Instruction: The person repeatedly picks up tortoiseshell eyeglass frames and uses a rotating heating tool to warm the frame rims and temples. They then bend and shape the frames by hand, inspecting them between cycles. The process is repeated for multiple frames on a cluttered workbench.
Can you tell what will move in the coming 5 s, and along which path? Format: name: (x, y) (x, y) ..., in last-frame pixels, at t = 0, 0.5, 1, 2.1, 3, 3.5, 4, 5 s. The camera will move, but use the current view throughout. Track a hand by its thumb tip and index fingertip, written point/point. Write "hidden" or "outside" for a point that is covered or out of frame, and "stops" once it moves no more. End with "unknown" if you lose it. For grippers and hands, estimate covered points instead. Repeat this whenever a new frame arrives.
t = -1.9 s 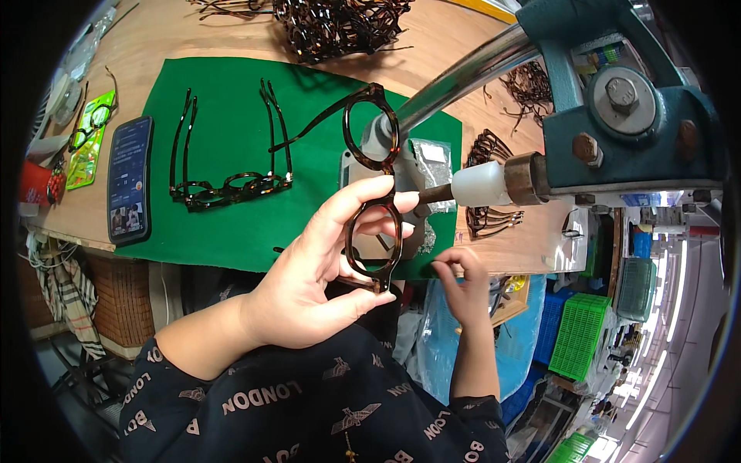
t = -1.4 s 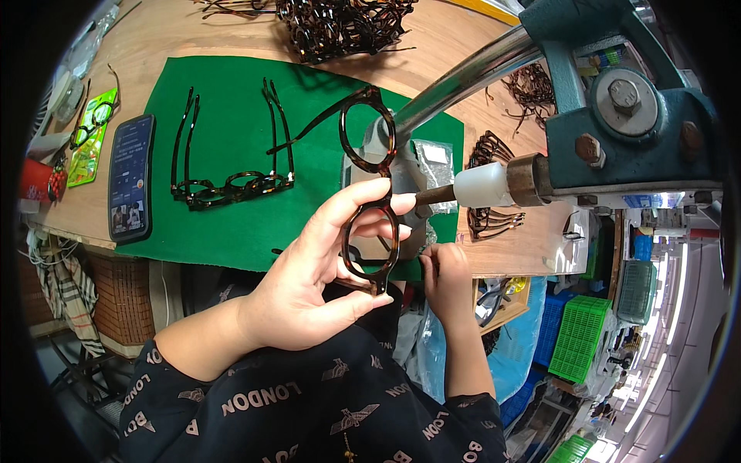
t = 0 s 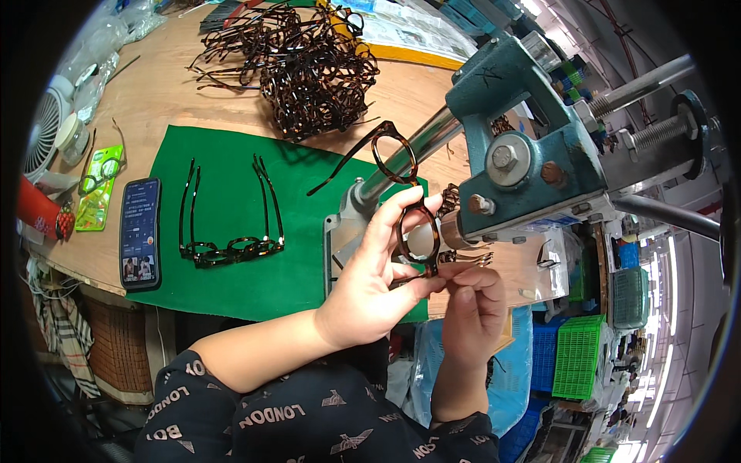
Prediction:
tortoiseshell eyeglass frame: (415, 191) (420, 175) (396, 165) (315, 380) (371, 371) stops
metal press lever: (669, 214) (662, 212) (651, 210) stops
left hand: (434, 287)/(416, 185) (453, 260)/(418, 170) (420, 271)/(393, 169) (358, 387)/(386, 376) (386, 383)/(394, 379) stops

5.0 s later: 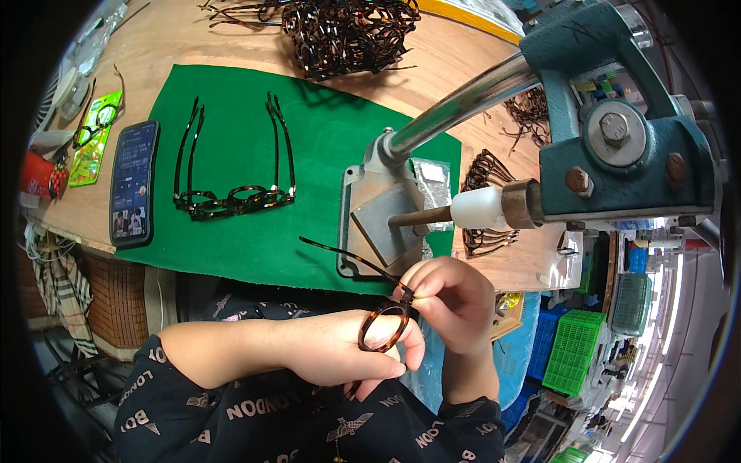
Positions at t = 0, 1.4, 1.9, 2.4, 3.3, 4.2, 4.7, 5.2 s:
tortoiseshell eyeglass frame: (380, 347) (488, 273) (497, 281) (448, 280) (262, 209) stops
tangled bunch of tortoiseshell frames: (351, 35) (351, 35) (351, 35) (351, 35) (348, 24) (356, 50) (377, 70) (376, 73)
left hand: (399, 372)/(410, 368) (530, 258)/(522, 303) (525, 255)/(533, 290) (463, 306)/(429, 308) (317, 72)/(300, 74) outside outside (371, 264)/(344, 53)
right hand: (414, 302)/(421, 294) (589, 288)/(593, 279) unknown

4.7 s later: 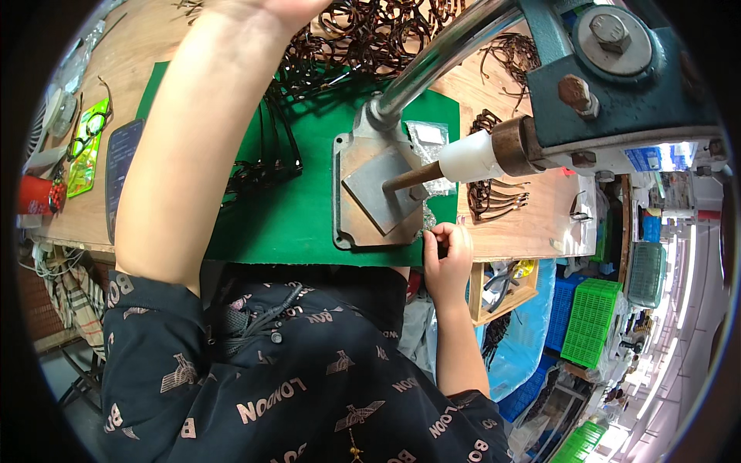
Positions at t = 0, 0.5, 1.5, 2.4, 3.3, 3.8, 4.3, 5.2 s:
tortoiseshell eyeglass frame: hidden (278, 33) (412, 186) (415, 182) (455, 104) (465, 80) (440, 77) (296, 297)
left hand: outside (305, 209)/(290, 6) (393, 291)/(420, 186) (401, 294)/(415, 175) (471, 235)/(458, 95) (499, 195)/(455, 71) (466, 208)/(427, 55) (345, 365)/(343, 378)
right hand: (432, 233)/(438, 232) (435, 247)/(438, 244) (405, 278)/(413, 273) (407, 277)/(416, 273) (504, 251)/(500, 230) unknown

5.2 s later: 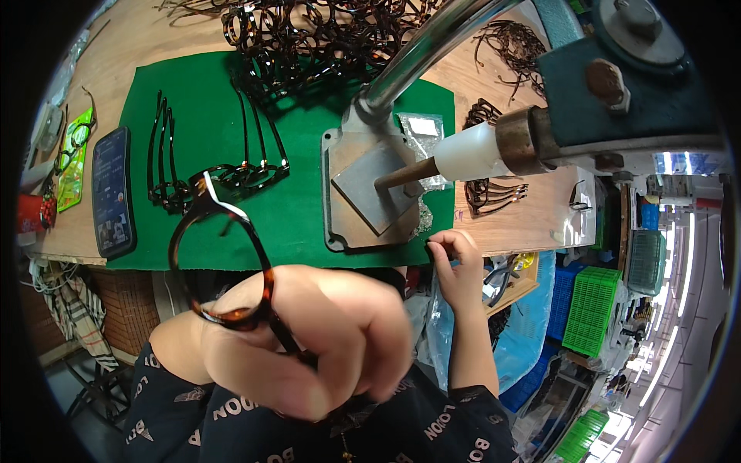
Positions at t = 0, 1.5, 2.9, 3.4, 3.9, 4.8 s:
tortoiseshell eyeglass frame: (272, 324) (376, 334) (485, 240) (493, 242) (422, 229) hidden
left hand: (328, 402)/(331, 406) (400, 351)/(402, 342) (531, 216)/(523, 259) (527, 221)/(530, 263) (445, 252)/(421, 284) (340, 12)/(312, 5)
right hand: (431, 244)/(433, 239) (403, 274)/(414, 265) (598, 261)/(595, 248) unknown

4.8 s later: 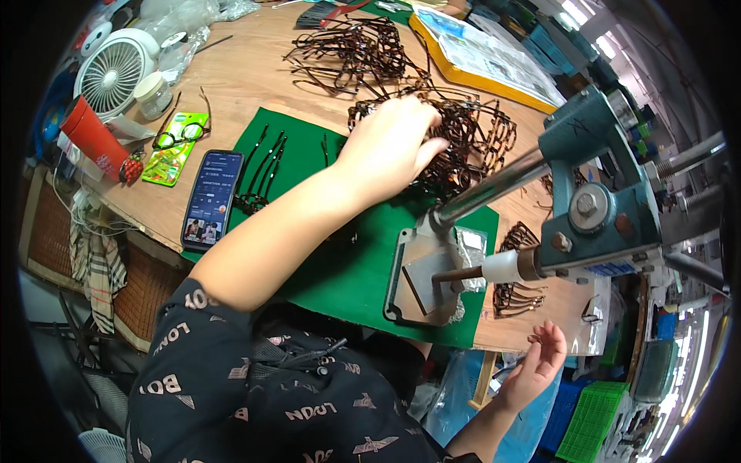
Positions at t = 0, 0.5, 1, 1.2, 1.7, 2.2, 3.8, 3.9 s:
tortoiseshell eyeglass frame: hidden hidden hidden hidden hidden (410, 174) (434, 219) (434, 218)
left hand: (442, 149)/(424, 136) (467, 172)/(446, 166) (473, 166)/(463, 147) (470, 145)/(454, 130) (352, 18)/(378, 46) (360, 235)/(387, 173) (418, 316)/(396, 197) (419, 316)/(397, 197)
right hand: (533, 345)/(553, 326) (497, 346)/(511, 331) (462, 318)/(467, 317) (457, 315)/(468, 312) (461, 331)/(465, 328) (458, 322)/(465, 320) (458, 330)/(462, 327) (458, 329)/(462, 327)

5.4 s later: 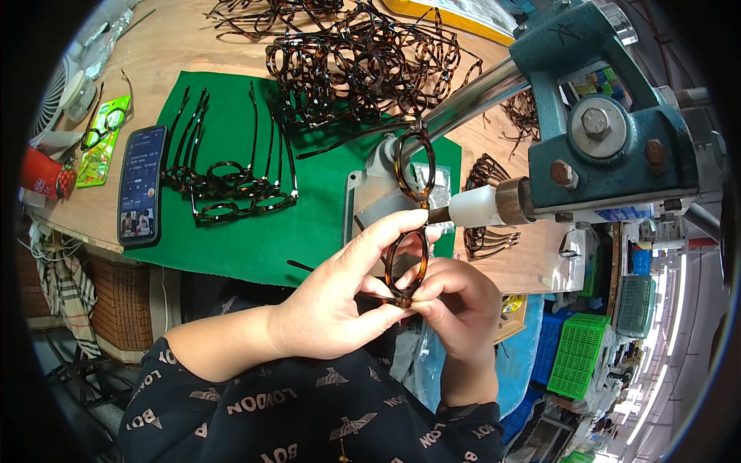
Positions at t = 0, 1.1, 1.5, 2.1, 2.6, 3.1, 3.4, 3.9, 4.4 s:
tortoiseshell eyeglass frame: (424, 215) (470, 135) (460, 136) (345, 182) (341, 312) (380, 337) (385, 342) stops
metal press lever: (706, 220) (696, 220) (691, 219) hidden hidden hidden hidden hidden hidden
left hand: (400, 312)/(420, 209) (494, 239)/(465, 127) (470, 244)/(443, 115) (371, 272)/(362, 157) (389, 305)/(404, 301) (404, 352)/(406, 348) (406, 359)/(406, 359) (406, 359)/(406, 356) (406, 364)/(407, 363)

